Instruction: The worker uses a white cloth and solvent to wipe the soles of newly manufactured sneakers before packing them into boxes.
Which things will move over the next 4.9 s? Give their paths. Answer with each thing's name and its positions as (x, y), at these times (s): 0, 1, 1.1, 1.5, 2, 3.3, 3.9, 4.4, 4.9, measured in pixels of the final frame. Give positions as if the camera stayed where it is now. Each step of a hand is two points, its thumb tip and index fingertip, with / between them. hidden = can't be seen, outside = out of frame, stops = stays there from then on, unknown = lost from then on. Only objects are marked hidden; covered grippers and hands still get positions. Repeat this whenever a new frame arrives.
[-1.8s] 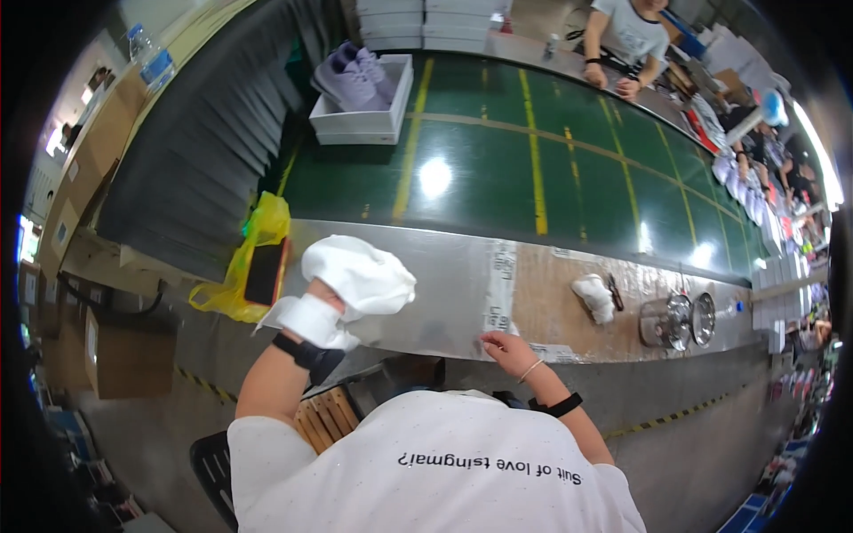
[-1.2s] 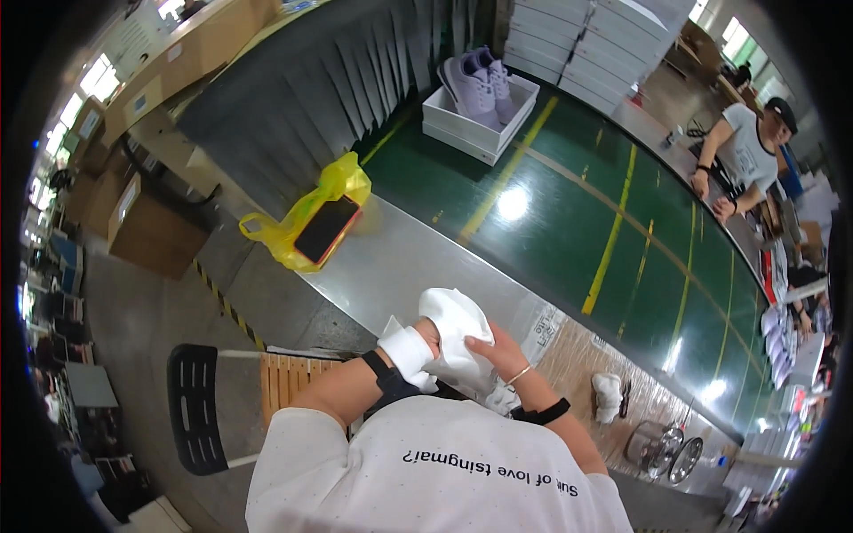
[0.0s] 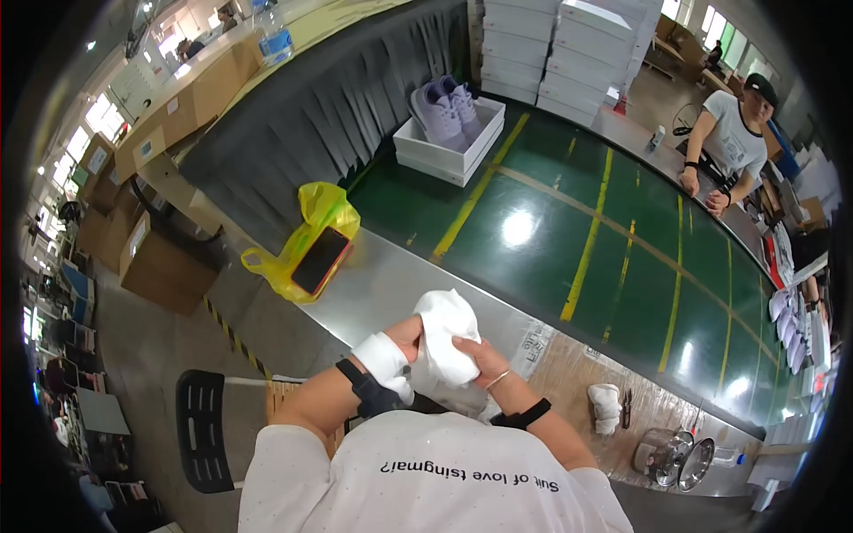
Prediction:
white fabric sleeve: (449, 333) (322, 248) (323, 247) (331, 248) (324, 258) stops
white fabric sleeve: (382, 362) (275, 291) (279, 285) (296, 278) (308, 267) (318, 251) stops
open white shoebox: (449, 143) (449, 143) (449, 143) (449, 143) (449, 143) (449, 143) (451, 150) (558, 228) (618, 270)
lavender sneaker: (437, 116) (437, 116) (437, 116) (437, 116) (437, 116) (437, 116) (440, 135) (540, 205) (601, 241)
lavender sneaker: (460, 105) (460, 105) (460, 105) (460, 105) (460, 105) (460, 105) (463, 118) (566, 187) (631, 231)
left hand: (433, 308)/(447, 310) (316, 237)/(315, 226) (323, 231)/(325, 222) (337, 234)/(338, 224) (306, 297)/(306, 285) (382, 229)/(375, 218) (480, 195)/(474, 188) (568, 289)/(570, 276) (591, 320)/(611, 303)
right hand: (453, 341)/(444, 331) (305, 286)/(310, 269) (292, 286)/(295, 266) (299, 286)/(302, 282) (318, 237)/(322, 232) (452, 306)/(450, 297) (533, 364)/(533, 358) (519, 377)/(520, 370) (598, 418)/(616, 405)

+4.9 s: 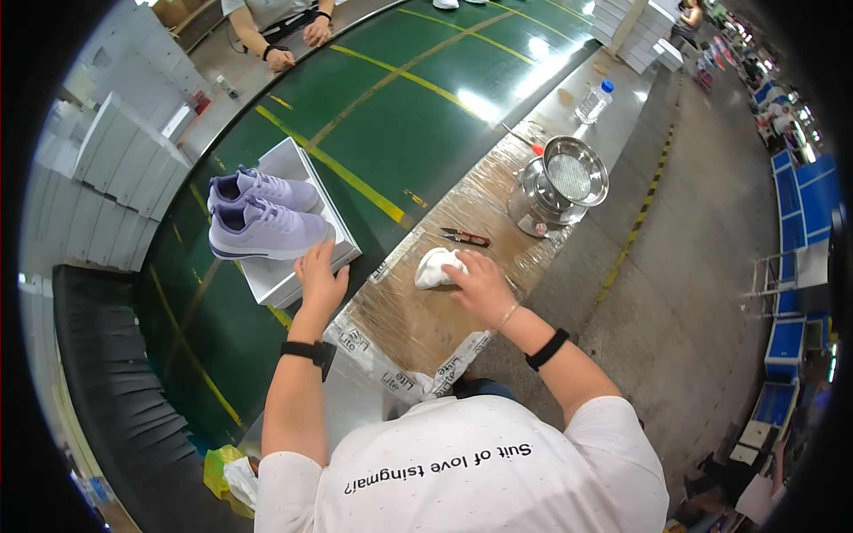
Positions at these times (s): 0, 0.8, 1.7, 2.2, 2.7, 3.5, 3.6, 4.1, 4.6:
open white shoebox: (293, 229) (296, 226) (227, 305) stops
lavender sneaker: (267, 232) (272, 228) (243, 246) (343, 312) (328, 346) (290, 382) (266, 374) (244, 371) (228, 384)
lavender sneaker: (264, 193) (263, 194) (226, 233) stops
white wiping cloth: (439, 268) (569, 172) (574, 161) (311, 299) (276, 253) (286, 335) (303, 426) (239, 422) (260, 379)
left hand: (344, 270)/(331, 242) (337, 252)/(334, 250) (223, 268)/(227, 267) (311, 313)/(336, 303) (301, 339)/(320, 330) (273, 367)/(293, 345) (267, 360)/(280, 330) (249, 340)/(273, 319) (229, 348)/(251, 323)
right hand: (458, 291)/(448, 269) (569, 182)/(561, 164) (569, 164)/(566, 147) (354, 286)/(328, 277) (317, 277)/(284, 261) (343, 335)/(299, 340) (357, 394)/(320, 408) (293, 393)/(260, 406) (325, 372)/(288, 389)

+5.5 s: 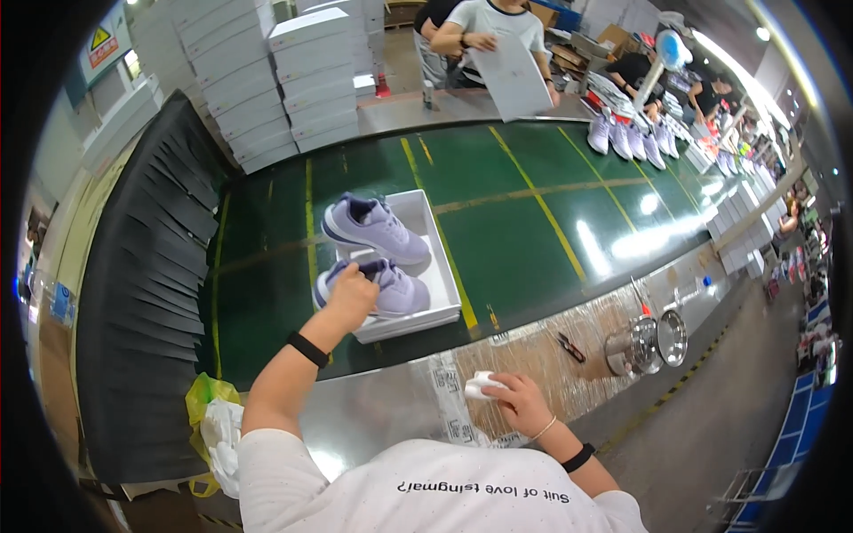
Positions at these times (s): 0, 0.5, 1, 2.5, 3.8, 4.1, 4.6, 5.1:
lavender sneaker: (376, 290) (318, 312) stops
lavender sneaker: (376, 229) (374, 238) (384, 215) (429, 328) (323, 211) (310, 236) (317, 267) (317, 267)
white wiping cloth: (482, 386) (476, 378) (515, 316) (436, 436) (440, 391) (467, 385) (469, 388) (475, 386)
left hand: (375, 307)/(368, 295) (352, 248)/(351, 240) (349, 212)/(364, 217) (393, 337)/(420, 329) (302, 224)/(299, 230) (313, 244)/(303, 237) (371, 372)/(365, 365) (436, 458)/(433, 451)
right hand: (502, 403)/(486, 392) (496, 394)/(482, 383) (525, 343)/(522, 321) (474, 436)/(447, 440) (468, 406)/(448, 401) (492, 401)/(475, 392) (494, 393)/(477, 383) (511, 405)/(506, 386)

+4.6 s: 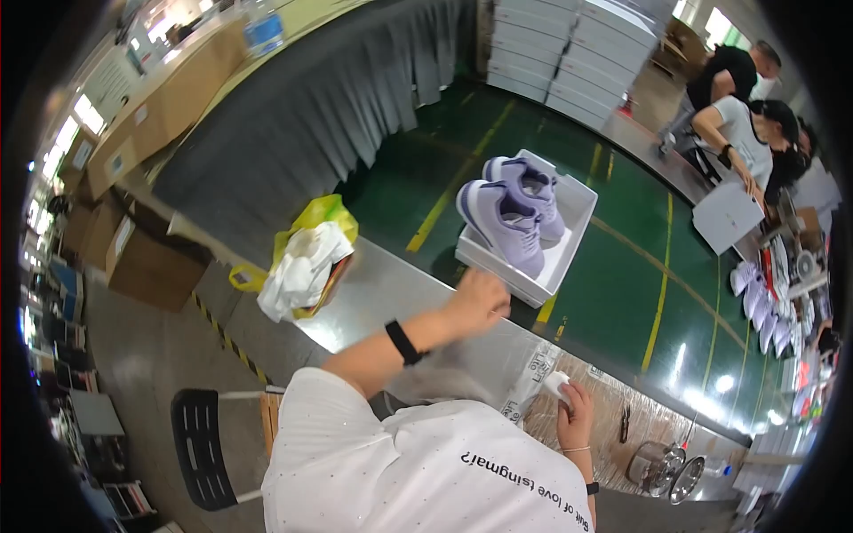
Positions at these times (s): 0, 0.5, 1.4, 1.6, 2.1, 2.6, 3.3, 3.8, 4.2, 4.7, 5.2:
thin silver bangle: hidden hidden hidden hidden hidden hidden (571, 399) (562, 392) (551, 408) hidden hidden
left hand: (501, 312)/(502, 302) (468, 419)/(471, 412) (474, 479)/(479, 470) (491, 495)/(491, 485) (531, 497)/(533, 486) (557, 493)/(557, 483) (557, 410)/(560, 396) (561, 396)/(558, 390) (549, 411)/(547, 408) (514, 499)/(513, 498) outside
right hand: (563, 406)/(561, 388) (556, 427)/(568, 409) outside/(458, 530) outside outside outside (493, 492)/(489, 488) (460, 507)/(461, 501) (471, 496)/(467, 498) (438, 512)/(435, 509) (523, 532)/(522, 530)

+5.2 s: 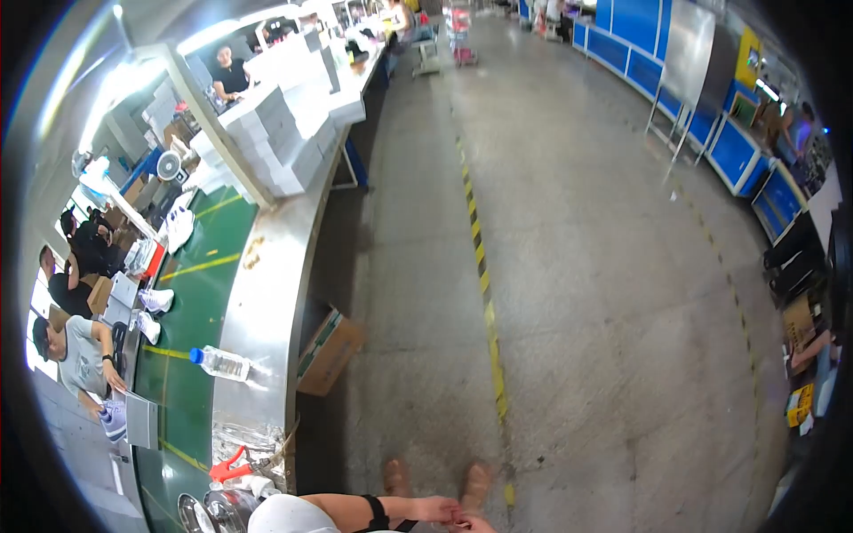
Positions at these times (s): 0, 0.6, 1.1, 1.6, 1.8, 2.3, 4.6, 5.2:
thin silver bangle: hidden (453, 493) (301, 451) (254, 414) (254, 414) hidden hidden hidden
left hand: (453, 519)/(457, 519) (425, 518)/(429, 512) (310, 498)/(311, 489) (354, 527)/(357, 526) outside (419, 531)/(425, 530) outside outside
right hand: (454, 524)/(454, 521) (476, 479)/(482, 476) (302, 443)/(310, 437) (277, 400)/(283, 393) (297, 401)/(301, 398) (376, 466)/(377, 463) outside outside

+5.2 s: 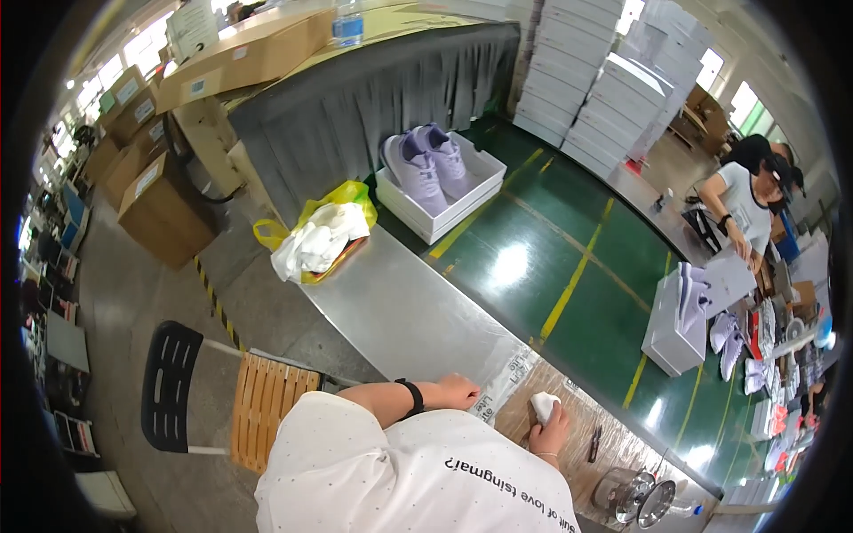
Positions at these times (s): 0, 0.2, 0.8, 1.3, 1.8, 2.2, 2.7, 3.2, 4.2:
white wiping cloth: (544, 406) (535, 402) (534, 401) (667, 474) (670, 499) (664, 491) stops
pair of lavender sneakers: (692, 296) (692, 296) (692, 296) (692, 296) (692, 296) (692, 296) (692, 296) (663, 286) (627, 307)
left hand: (471, 400)/(468, 400) (464, 398)/(459, 397) (455, 392)/(449, 389) (459, 386)/(445, 383) (464, 388)/(452, 388) (468, 388)/(455, 388) (544, 351)/(540, 343) (653, 272)/(667, 269) (618, 280)/(613, 291)
right hand: (540, 426)/(555, 403) (531, 423)/(547, 400) (527, 423)/(541, 401) (644, 487)/(668, 480) (666, 512)/(669, 498) (649, 498)/(660, 495) (635, 500)/(645, 492) (633, 507)/(641, 501) (642, 500)/(650, 491)

